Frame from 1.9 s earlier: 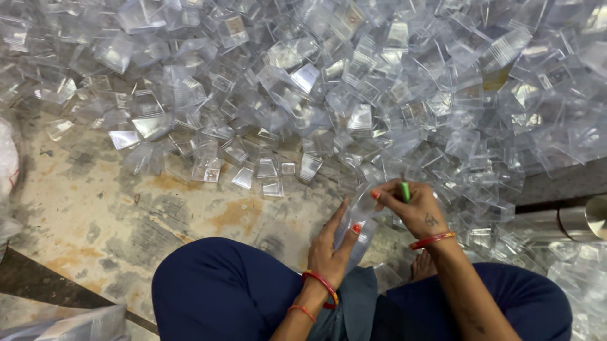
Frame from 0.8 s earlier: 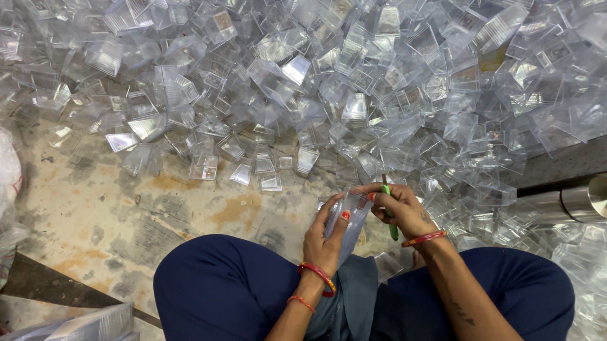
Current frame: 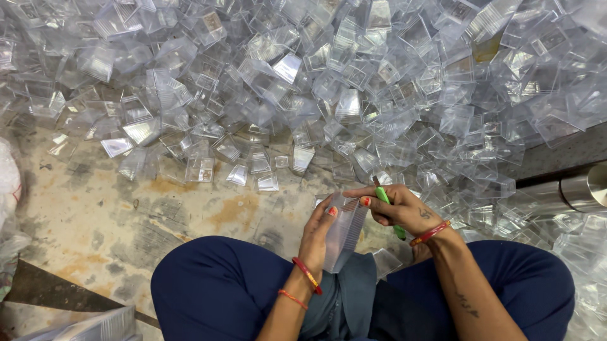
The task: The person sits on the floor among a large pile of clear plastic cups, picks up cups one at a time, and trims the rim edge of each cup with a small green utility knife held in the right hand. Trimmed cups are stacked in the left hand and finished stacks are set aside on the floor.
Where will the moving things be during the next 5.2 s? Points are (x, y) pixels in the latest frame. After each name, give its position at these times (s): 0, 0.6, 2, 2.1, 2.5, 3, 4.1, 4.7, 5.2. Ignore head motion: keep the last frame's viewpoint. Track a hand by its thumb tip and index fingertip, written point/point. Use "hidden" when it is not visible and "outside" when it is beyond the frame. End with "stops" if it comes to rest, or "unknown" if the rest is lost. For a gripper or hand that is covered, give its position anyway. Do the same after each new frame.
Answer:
small green utility knife: (385, 200) (385, 194) (384, 194) (385, 197) (408, 154) (380, 181) (366, 180) (321, 115) (380, 179)
stack of nested clear plastic cups: (345, 231) (343, 234) (344, 235) (345, 238) (328, 226) (343, 232) (344, 223) (328, 218) (345, 222)
clear square plastic cup: (366, 161) (366, 161) (366, 161) (366, 161) (366, 161) (351, 202) hidden hidden hidden
clear square plastic cup: hidden hidden hidden hidden hidden hidden (321, 122) (311, 114) (349, 195)
left hand: (333, 209)/(338, 195) (330, 208)/(344, 205) (329, 208)/(344, 199) (330, 210)/(346, 201) (311, 202)/(324, 198) (334, 208)/(339, 192) (338, 210)/(334, 187) (321, 199)/(316, 184) (343, 213)/(335, 184)
right hand: (365, 201)/(349, 194) (362, 197)/(356, 203) (361, 199)/(356, 204) (364, 197)/(358, 204) (383, 159)/(391, 155) (364, 183)/(355, 195) (346, 176)/(357, 192) (306, 117)/(310, 118) (361, 188)/(359, 193)

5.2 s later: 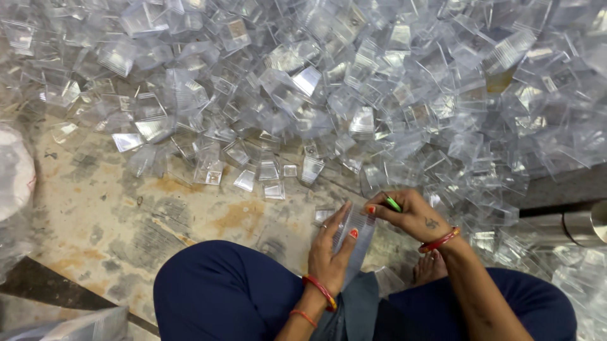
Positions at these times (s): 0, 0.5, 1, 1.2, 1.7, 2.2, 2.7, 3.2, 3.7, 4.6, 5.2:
small green utility knife: (392, 203) (456, 182) (329, 174) (350, 173) (387, 220) (313, 241) (340, 222) (356, 212) (356, 235) (364, 230) (359, 230)
stack of nested clear plastic cups: (354, 242) (343, 247) (257, 218) (254, 214) (265, 236) (257, 236) (258, 249) (264, 247) (259, 240) (268, 255) (267, 249)
clear square plastic cup: (324, 216) (324, 216) (324, 216) (324, 216) (324, 216) (307, 235) (314, 238) (323, 241) stops
left hand: (354, 234)/(347, 204) (338, 227)/(331, 200) (240, 203)/(243, 177) (242, 200)/(247, 175) (249, 215)/(253, 185) (239, 217)/(240, 189) (250, 222)/(269, 193) (252, 225)/(268, 196) (243, 219)/(262, 193) (244, 232)/(277, 200) (242, 227)/(271, 196)
right hand: (372, 209)/(369, 214) (429, 177)/(431, 168) (316, 180)/(318, 151) (330, 178)/(340, 155) (359, 225)/(374, 192) (301, 252)/(305, 221) (327, 234)/(331, 201) (332, 223)/(341, 197) (302, 240)/(303, 209) (355, 236)/(356, 221) (346, 232)/(337, 220)

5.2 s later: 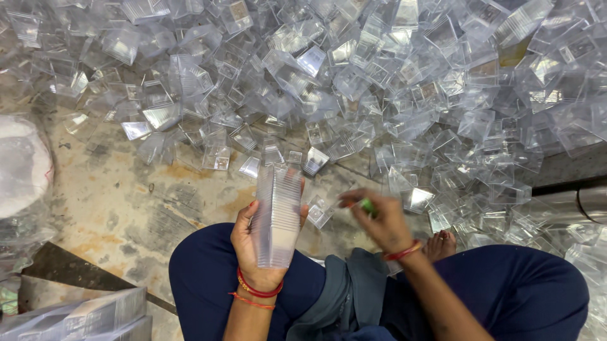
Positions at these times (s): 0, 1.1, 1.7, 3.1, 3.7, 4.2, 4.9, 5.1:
small green utility knife: (366, 206) (397, 246) (399, 239) (370, 254) (369, 242) (376, 229) (377, 131) (419, 142)
stack of nested clear plastic cups: (278, 217) (344, 269) (113, 324) (104, 323) (73, 313) hidden hidden hidden
clear square plastic cup: hidden hidden hidden hidden hidden hidden (350, 136) (378, 145)
left hand: (254, 202)/(280, 173) (313, 234)/(339, 213) (161, 261)/(167, 241) (102, 288)/(91, 279) (245, 176)/(232, 155) (283, 152)/(265, 127) (318, 140)/(332, 138) (346, 157)/(348, 141)
right hand: (354, 208)/(345, 197) (376, 241)/(368, 220) (381, 239)/(373, 227) (362, 259)/(358, 246) (361, 247)/(358, 233) (369, 231)/(367, 219) (369, 138)/(372, 126) (391, 140)/(393, 140)

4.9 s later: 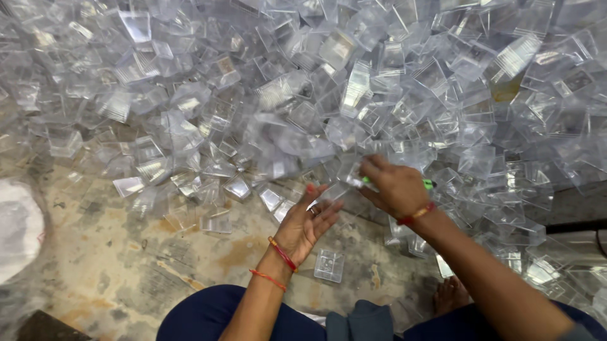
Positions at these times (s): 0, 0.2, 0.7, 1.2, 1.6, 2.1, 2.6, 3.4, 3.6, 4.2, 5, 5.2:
small green utility knife: (372, 181) (417, 195) (405, 209) (385, 202) (377, 203) (385, 188) (375, 206) (373, 205) (371, 211) (382, 201) (380, 210) (386, 199)
clear square plastic cup: (343, 188) (374, 198) (365, 195) (358, 186) (350, 192) (344, 195) (344, 201) (345, 199) (344, 200) (357, 189) (351, 186) (360, 190)
left hand: (309, 196)/(325, 190) (340, 213)/(341, 192) (359, 214)/(353, 190) (353, 193)/(349, 174) (354, 190)/(351, 172) (327, 178)/(351, 182) (325, 180)/(351, 191) (325, 181)/(351, 190) (324, 182)/(350, 188) (356, 199)/(351, 166) (353, 199)/(342, 165) (359, 202)/(352, 167)
right hand: (364, 188)/(366, 176) (386, 194)/(390, 192) (389, 195)/(382, 200) (372, 196)/(361, 197) (369, 197)/(353, 190) (385, 193)/(375, 174) (356, 218)/(377, 218) (354, 217)/(369, 214) (356, 216)/(363, 216) (362, 207)/(382, 217) (364, 203)/(371, 218) (367, 205)/(380, 204)

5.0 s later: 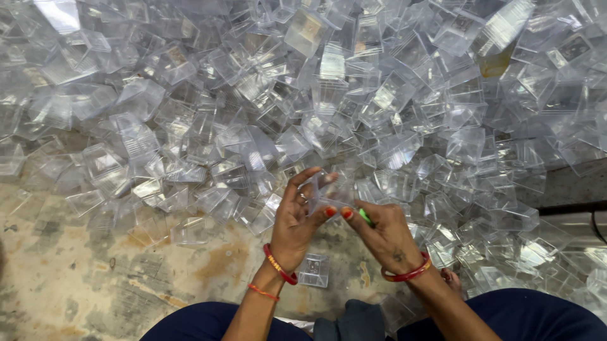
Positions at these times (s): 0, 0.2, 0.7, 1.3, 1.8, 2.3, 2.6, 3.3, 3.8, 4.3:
small green utility knife: (364, 216) (370, 203) (377, 198) (373, 198) (371, 197) (369, 201) (367, 193) (372, 198) (363, 208) (399, 152)
clear square plastic cup: (331, 192) (341, 196) (341, 188) (347, 187) (343, 190) (343, 192) (344, 198) (344, 190) (335, 188) (305, 196)
left hand: (332, 210)/(319, 169) (339, 213)/(330, 171) (337, 202)/(328, 168) (340, 208)/(328, 189) (337, 210)/(323, 192) (338, 210)/(327, 173) (334, 202)/(334, 173) (337, 209)/(334, 189) (327, 199)/(315, 167) (290, 180)/(299, 173)
right hand: (346, 211)/(356, 224) (349, 213)/(365, 207) (364, 196)/(368, 212) (352, 205)/(373, 208) (350, 208)/(375, 208) (358, 199)/(368, 221) (370, 193)/(371, 222) (347, 205)/(369, 212) (352, 206)/(363, 220) (367, 161)/(395, 139)

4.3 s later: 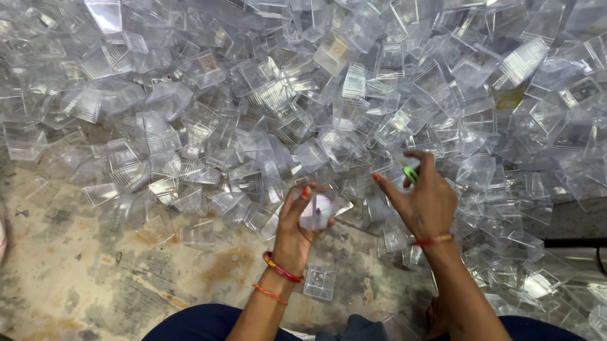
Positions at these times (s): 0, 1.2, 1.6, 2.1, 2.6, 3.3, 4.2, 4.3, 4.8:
small green utility knife: (411, 174) (381, 234) (365, 239) (364, 237) (365, 247) (363, 251) (369, 239) (369, 240) (379, 223)
clear square plastic cup: (316, 209) (335, 245) (332, 251) (331, 253) (329, 249) (328, 245) hidden hidden hidden
clear square plastic cup: hidden (345, 236) (343, 240) (343, 240) (338, 237) (335, 235) (345, 219) (345, 218) (356, 212)
left hand: (303, 193)/(312, 186) (335, 219)/(347, 211) (327, 213)/(343, 213) (328, 219)/(333, 182) (323, 214)/(337, 183) (318, 210)/(340, 187) (353, 229)/(344, 192) (349, 225)/(343, 191) (354, 229)/(343, 188)
right hand: (379, 180)/(407, 162) (361, 245)/(376, 245) (348, 265)/(364, 244) (349, 262)/(359, 232) (347, 256)/(367, 255) (348, 251)/(361, 255) (352, 238)/(364, 244) (355, 236)/(363, 246) (354, 233)/(380, 236)

